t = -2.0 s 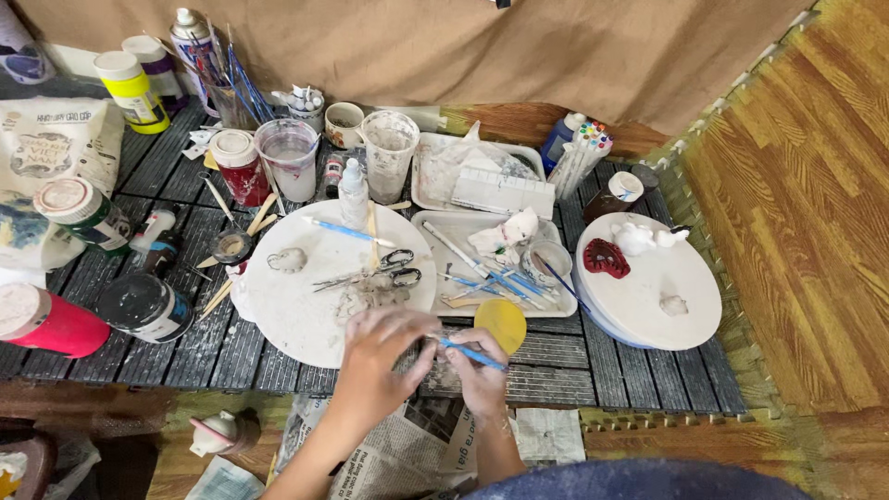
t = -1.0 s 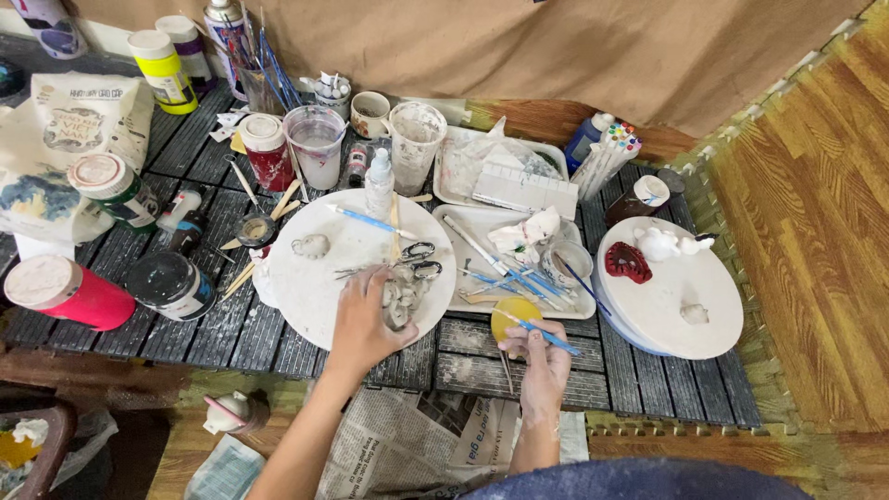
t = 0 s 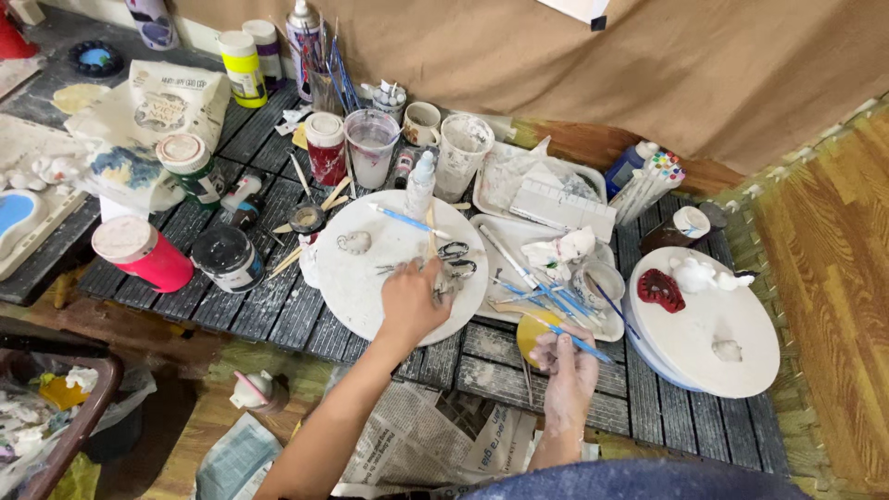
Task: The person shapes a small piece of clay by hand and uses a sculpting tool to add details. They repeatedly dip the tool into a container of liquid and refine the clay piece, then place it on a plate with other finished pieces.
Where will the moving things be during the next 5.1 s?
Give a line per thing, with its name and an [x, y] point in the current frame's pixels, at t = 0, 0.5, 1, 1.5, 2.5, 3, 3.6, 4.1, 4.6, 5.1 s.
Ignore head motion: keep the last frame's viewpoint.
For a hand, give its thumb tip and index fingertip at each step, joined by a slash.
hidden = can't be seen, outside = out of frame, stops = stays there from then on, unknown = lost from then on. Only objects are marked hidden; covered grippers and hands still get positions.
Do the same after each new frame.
small grey clay figure: [354, 242] [354, 242] [360, 233] [415, 285] [433, 339] [441, 346] [448, 349] [427, 335] [375, 319] [364, 315]
blue sculpting tool: [576, 342] [507, 230] [447, 228] stops
large grey clay lump: [439, 282] [413, 286] stops
left hand: [448, 292]/[437, 264] [445, 305]/[419, 261] [368, 248]/[357, 215] [414, 307]/[410, 276] [440, 362]/[431, 320] [446, 367]/[442, 328] [452, 371]/[445, 328] [419, 337]/[432, 317] [358, 314]/[377, 302] [352, 317]/[368, 302]
right hand: [566, 336]/[563, 328] [496, 219]/[490, 215] [478, 247]/[477, 239] [438, 321]/[442, 290] [451, 352]/[453, 329] [459, 353]/[464, 334] [497, 341]/[484, 337] [465, 313]/[470, 305] [436, 306]/[440, 273] [465, 286]/[466, 270]

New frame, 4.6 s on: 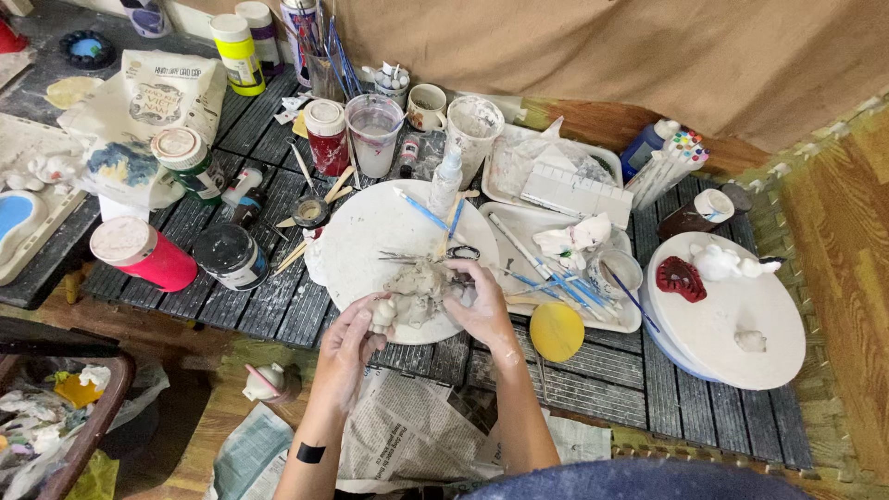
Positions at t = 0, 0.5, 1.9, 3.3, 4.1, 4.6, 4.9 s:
small grey clay figure: [383, 315] [372, 311] [417, 324] [428, 330] [424, 332] [420, 336] [416, 337]
left hand: [366, 310]/[386, 296] [360, 312]/[376, 296] [406, 330]/[411, 310] [420, 343]/[426, 320] [417, 345]/[423, 321] [411, 345]/[420, 325] [408, 345]/[416, 323]
right hand: [447, 297]/[449, 264] [476, 277]/[476, 260] [520, 301]/[521, 296] [597, 289]/[598, 276] [582, 285]/[579, 269] [581, 282]/[578, 277] [577, 274]/[584, 269]

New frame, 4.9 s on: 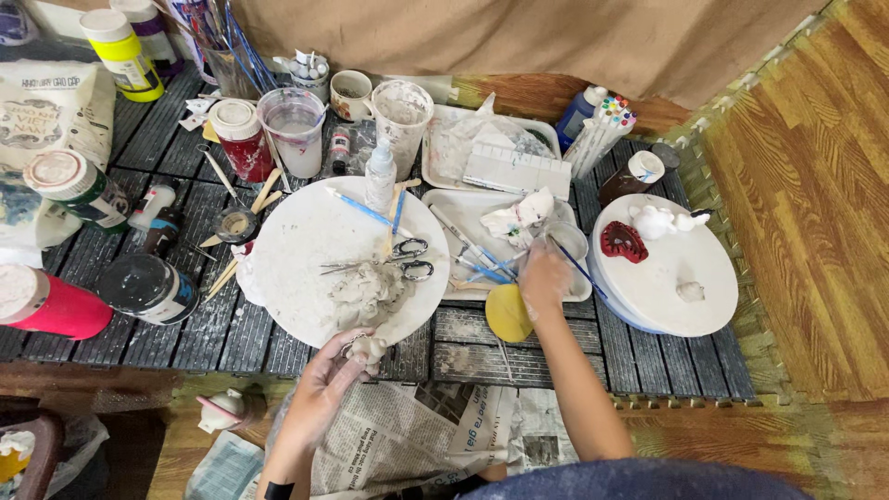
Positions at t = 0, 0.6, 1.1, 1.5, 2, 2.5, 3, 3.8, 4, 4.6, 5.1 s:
small grey clay figure: [367, 351] [294, 291] [293, 282] [291, 286] [291, 286] [291, 286] [301, 283] [393, 352] [396, 356] stops
blue double-ended sculpting tool with white tips: [503, 268] [511, 297] [472, 313] [456, 327] [443, 338] [457, 332] [472, 341] [479, 368] [476, 368] [477, 364] [483, 363]
left hand: [363, 358]/[370, 332] [309, 298]/[284, 278] [316, 291]/[297, 270] [436, 325]/[434, 307] [421, 333]/[410, 327] [333, 306]/[322, 295] [319, 295]/[299, 268] [413, 373]/[395, 336] [417, 375]/[393, 341] [418, 375]/[393, 344] [416, 383]/[395, 349]
right hand: [532, 253]/[537, 247] [508, 280]/[506, 268] [470, 310]/[456, 297] [456, 335]/[455, 312] [446, 352]/[444, 323] [466, 346]/[459, 320] [465, 348]/[449, 337] [437, 365]/[452, 359] [436, 367]/[450, 361] [438, 363]/[449, 355] [444, 362]/[455, 354]

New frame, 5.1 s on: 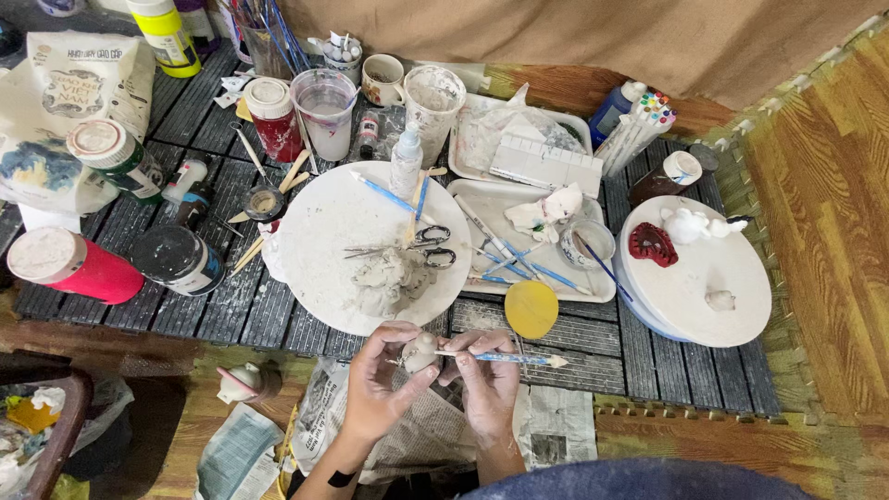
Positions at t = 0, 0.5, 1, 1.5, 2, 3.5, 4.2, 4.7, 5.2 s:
small grey clay figure: [420, 351] [419, 354] [422, 347] [423, 349] [424, 353] [414, 353] [412, 348] [430, 341] [420, 324]
blue double-ended sculpting tool with white tips: [501, 358] [512, 353] [501, 358] [502, 356] [508, 364] [497, 368] [531, 356] [488, 379] [460, 359]
left hand: [434, 373]/[416, 338] [424, 373]/[422, 337] [426, 370]/[419, 331] [420, 362]/[424, 332] [409, 354]/[437, 333] [398, 337]/[431, 345] [394, 334]/[446, 332] [411, 340]/[440, 323] [414, 332]/[419, 311]
right hand: [463, 354]/[474, 347] [476, 349]/[485, 344] [461, 357]/[473, 351] [465, 354]/[475, 348] [465, 355]/[480, 352] [449, 360]/[464, 356] [504, 355]/[478, 363] [460, 365]/[458, 362] [443, 349]/[441, 320]

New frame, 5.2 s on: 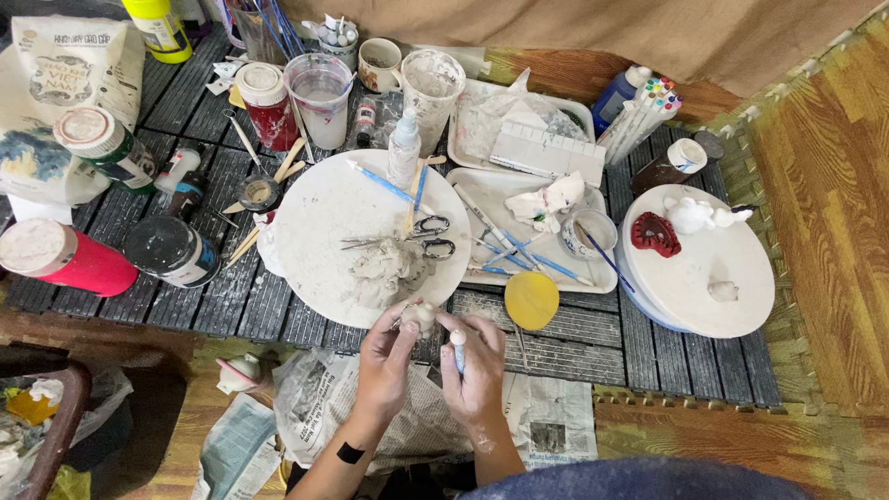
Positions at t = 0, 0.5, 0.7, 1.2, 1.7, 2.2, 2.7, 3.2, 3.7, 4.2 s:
blue double-ended sculpting tool with white tips: [458, 353] [457, 348] [467, 336] [466, 323] [471, 319] [522, 310] [432, 265] [476, 288] [488, 293] [489, 295]
left hand: [412, 324]/[417, 303] [419, 322]/[407, 293] [424, 323]/[407, 293] [427, 324]/[414, 303] [423, 326]/[424, 307] [410, 324]/[404, 291] [398, 325]/[402, 302] [411, 334]/[402, 304] [421, 341]/[406, 308] [415, 339]/[403, 306]
right hand: [442, 343]/[440, 313] [443, 340]/[436, 314] [451, 336]/[438, 313] [452, 329]/[440, 313] [458, 327]/[446, 315] [493, 316]/[469, 311] [407, 283]/[425, 260] [435, 302]/[459, 316] [439, 321]/[472, 332] [433, 326]/[470, 332]

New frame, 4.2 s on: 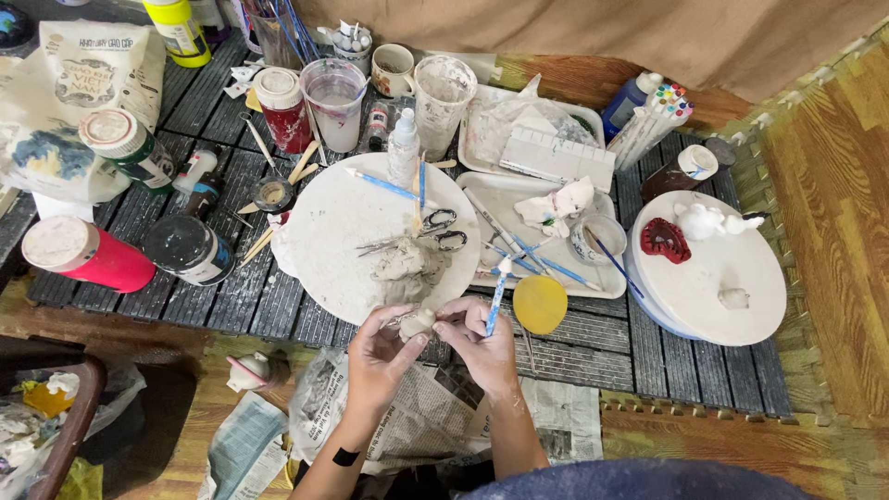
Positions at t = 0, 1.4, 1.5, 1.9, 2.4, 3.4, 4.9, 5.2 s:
blue double-ended sculpting tool with white tips: [497, 297] [462, 251] [462, 251] [465, 254] [465, 254] [503, 299] [479, 325] [484, 339]
large grey clay lump: [404, 265] [401, 268] [401, 267] [404, 264] [404, 262] [430, 254] stops
left hand: [424, 340]/[412, 307] [388, 328]/[417, 308] [389, 328]/[418, 309] [393, 333]/[415, 303] [408, 337]/[422, 310] [446, 344]/[424, 307] [404, 323]/[409, 300] [406, 324]/[408, 300]
right hand: [442, 327]/[479, 333] [423, 276]/[436, 252] [425, 275]/[441, 259] [429, 273]/[463, 275] [429, 274]/[447, 267] [460, 333]/[484, 339] [483, 346]/[474, 339] [491, 350]/[484, 325]

